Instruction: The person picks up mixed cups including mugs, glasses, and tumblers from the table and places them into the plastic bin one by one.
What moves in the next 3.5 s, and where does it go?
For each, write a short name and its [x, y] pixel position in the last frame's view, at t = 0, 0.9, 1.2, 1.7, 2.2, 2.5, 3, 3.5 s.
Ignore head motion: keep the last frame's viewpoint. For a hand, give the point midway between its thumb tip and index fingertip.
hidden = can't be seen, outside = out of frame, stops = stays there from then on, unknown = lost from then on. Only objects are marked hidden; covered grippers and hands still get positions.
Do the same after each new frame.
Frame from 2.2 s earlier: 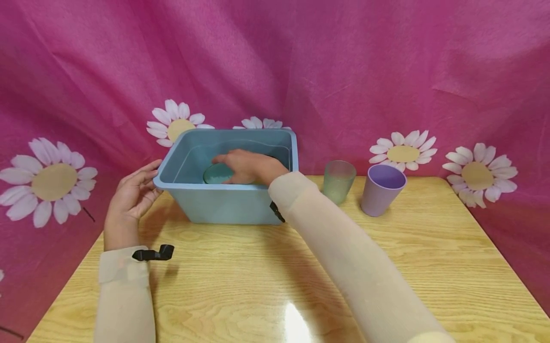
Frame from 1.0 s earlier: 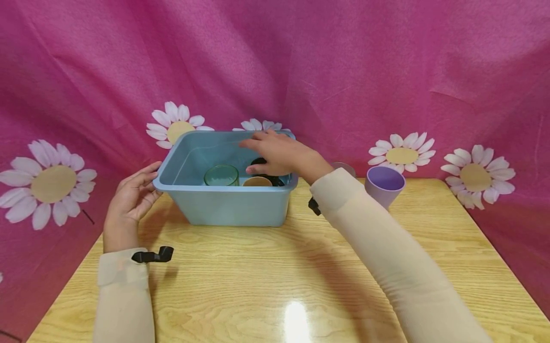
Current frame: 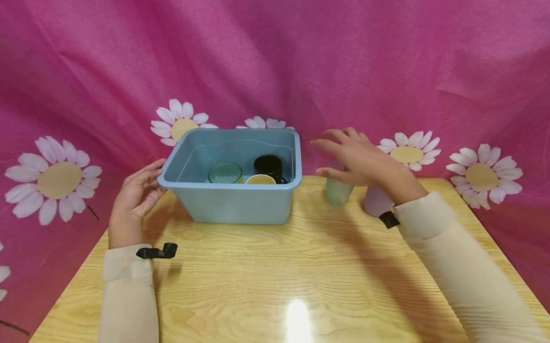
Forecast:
purple plastic cup: [381, 195] [381, 195] [381, 195] [382, 190] [388, 188] [390, 179] [389, 156] [369, 135]
right hand: [316, 160] [369, 175] [375, 179] [380, 181] [384, 179] [386, 171] [384, 150] [362, 130]

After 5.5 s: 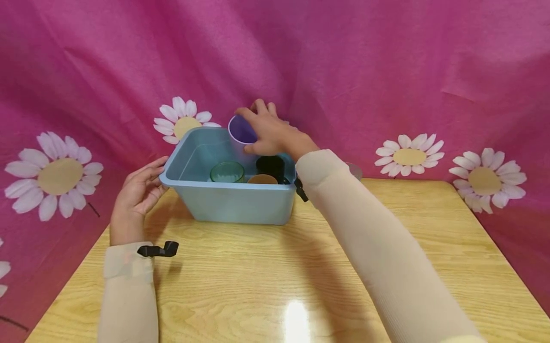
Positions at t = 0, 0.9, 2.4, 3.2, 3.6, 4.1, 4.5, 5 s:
purple plastic cup: [244, 137] [237, 150] [236, 162] stops
right hand: [245, 132] [238, 145] [243, 163] [246, 156] [251, 150] [266, 147] [290, 149] [323, 156]

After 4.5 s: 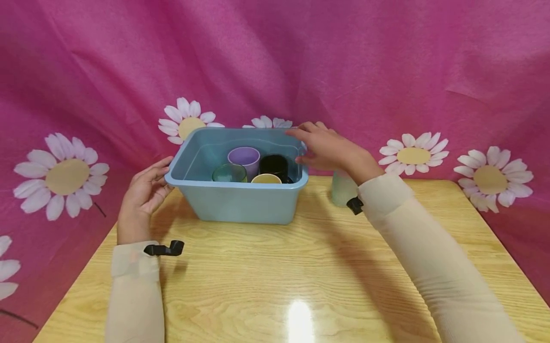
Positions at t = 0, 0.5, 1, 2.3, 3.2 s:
frosted pale green tumbler: [344, 187] [344, 187] [344, 187] [351, 161] [274, 112]
right hand: [293, 149] [326, 155] [342, 166] [346, 148] [268, 100]

